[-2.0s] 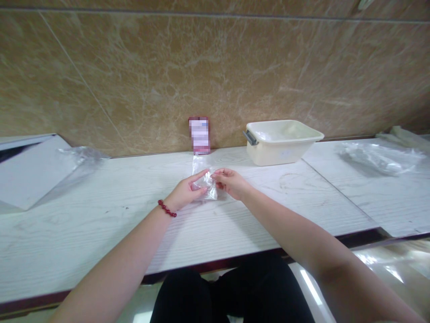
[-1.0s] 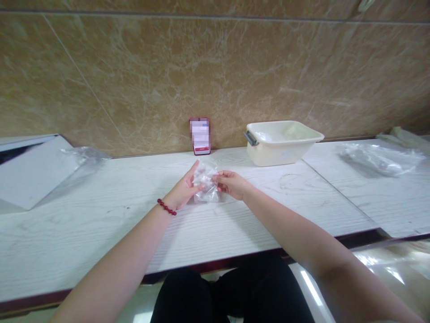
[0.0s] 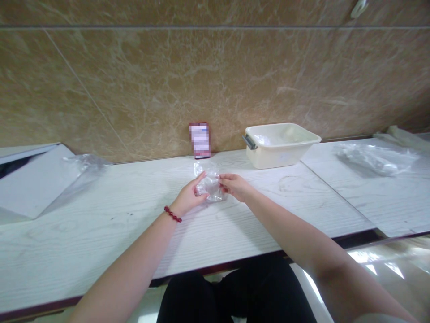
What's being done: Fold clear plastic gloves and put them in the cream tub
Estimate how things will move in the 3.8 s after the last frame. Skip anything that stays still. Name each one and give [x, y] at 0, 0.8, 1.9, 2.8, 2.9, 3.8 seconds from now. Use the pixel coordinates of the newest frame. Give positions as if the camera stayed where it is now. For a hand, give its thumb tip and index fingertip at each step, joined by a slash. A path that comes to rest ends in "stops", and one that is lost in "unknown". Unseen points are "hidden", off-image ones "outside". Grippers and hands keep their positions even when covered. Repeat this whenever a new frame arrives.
clear plastic glove: [209, 182] [209, 187] [210, 188] [221, 171] [225, 167] [277, 110]
left hand: [208, 196]/[206, 173] [202, 180]/[194, 165] [201, 178]/[204, 171] [208, 184]/[212, 177] stops
right hand: [216, 181]/[216, 180] [213, 184]/[217, 186] [216, 182]/[215, 182] [225, 170]/[226, 170] [229, 165]/[230, 165] [285, 109]/[286, 107]

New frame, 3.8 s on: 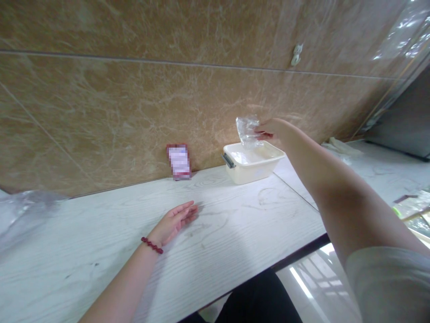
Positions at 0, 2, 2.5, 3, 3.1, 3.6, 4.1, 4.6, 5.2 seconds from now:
clear plastic glove: [248, 132] hidden [247, 157] stops

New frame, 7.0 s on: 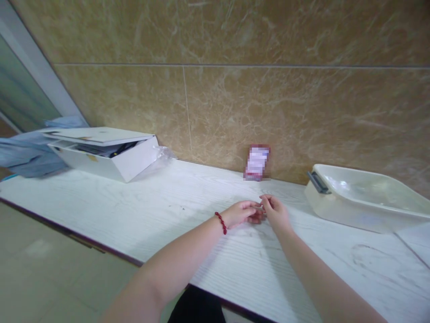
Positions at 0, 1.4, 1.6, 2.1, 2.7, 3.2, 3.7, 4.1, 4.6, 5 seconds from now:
clear plastic glove: hidden hidden hidden hidden [159, 159] [164, 163] [197, 177] [237, 194] [242, 207] [246, 210]
left hand: [258, 210]/[263, 207] [156, 173]/[152, 166] [154, 172]/[152, 167] [155, 172]/[154, 170] [152, 171]/[151, 173] [162, 168]/[162, 173] unknown
right hand: [262, 197]/[259, 198] [261, 195]/[258, 198] [261, 196]/[258, 198] [261, 196]/[258, 198] [262, 195]/[259, 197] [262, 195]/[259, 197] [260, 195]/[257, 197] [249, 204]/[250, 193] [254, 199]/[251, 204] [262, 195]/[258, 197]

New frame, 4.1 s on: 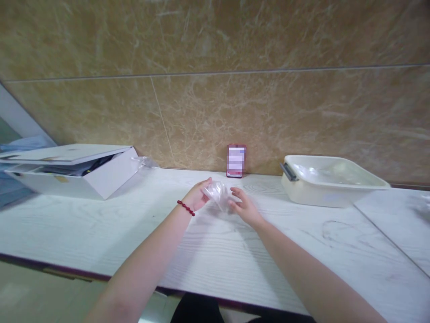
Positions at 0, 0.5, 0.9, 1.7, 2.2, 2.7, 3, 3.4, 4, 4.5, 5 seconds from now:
clear plastic glove: [218, 194] [225, 206] [228, 208] [237, 195] [232, 193] [237, 160] [238, 193] [234, 210] [232, 224] [230, 224] [224, 224]
left hand: [213, 179]/[216, 184] [217, 188]/[223, 195] [218, 189]/[222, 195] [242, 211]/[240, 189] [222, 174]/[221, 174] [219, 157]/[220, 156] [222, 200]/[223, 199] [217, 228]/[225, 225] [211, 257]/[227, 239] [234, 233]/[234, 216] [227, 236]/[228, 216]
right hand: [230, 201]/[231, 191] [235, 196]/[233, 202] [241, 191]/[239, 194] [242, 197]/[242, 182] [248, 175]/[247, 178] [253, 165]/[252, 167] [252, 202]/[250, 203] [254, 229]/[250, 227] [246, 209]/[239, 204] [238, 209]/[237, 198] [230, 216]/[225, 208]

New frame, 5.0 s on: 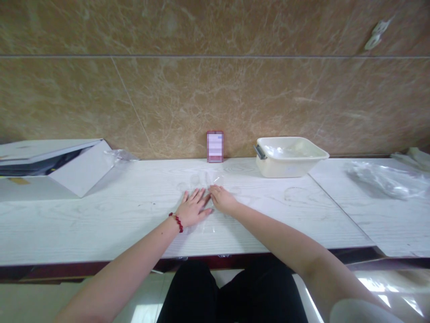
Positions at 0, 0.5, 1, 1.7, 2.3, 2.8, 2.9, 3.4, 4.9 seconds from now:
clear plastic glove: [208, 202] [205, 201] [211, 196] [215, 192] [211, 193] stops
left hand: [210, 211]/[211, 195] [198, 184]/[195, 178] [207, 171]/[206, 167] [207, 175]/[212, 174] [213, 200]/[218, 193] [205, 192]/[209, 181] [204, 189]/[207, 179] [197, 182]/[194, 172] [217, 220]/[205, 202]
right hand: [212, 195]/[207, 189] [206, 204]/[207, 191] [205, 204]/[206, 191] [207, 201]/[210, 187] [203, 213]/[208, 200] [202, 214]/[207, 197] unknown

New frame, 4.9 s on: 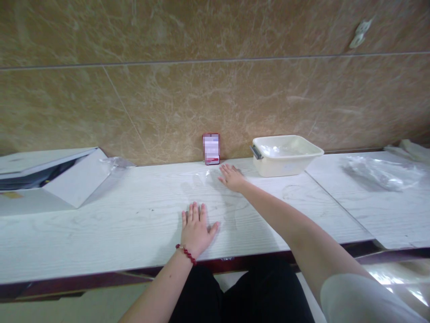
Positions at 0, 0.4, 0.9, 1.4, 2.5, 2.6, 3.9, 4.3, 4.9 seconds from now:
clear plastic glove: [208, 196] [206, 196] [208, 196] [212, 201] [217, 193] [217, 194] [218, 199] stops
left hand: [217, 223]/[204, 206] [217, 222]/[204, 205] [208, 218]/[201, 205] [232, 227]/[231, 210] [234, 216]/[229, 195] [235, 215]/[229, 194] [225, 187]/[225, 190] [220, 198]/[222, 194] [215, 197]/[219, 194]
right hand: [217, 180]/[218, 170] [203, 186]/[204, 175] [208, 171]/[209, 165] [241, 187]/[243, 182] [241, 187]/[242, 188] [240, 187]/[241, 188] [227, 190]/[227, 189] [234, 192]/[231, 191] [231, 203]/[227, 196]

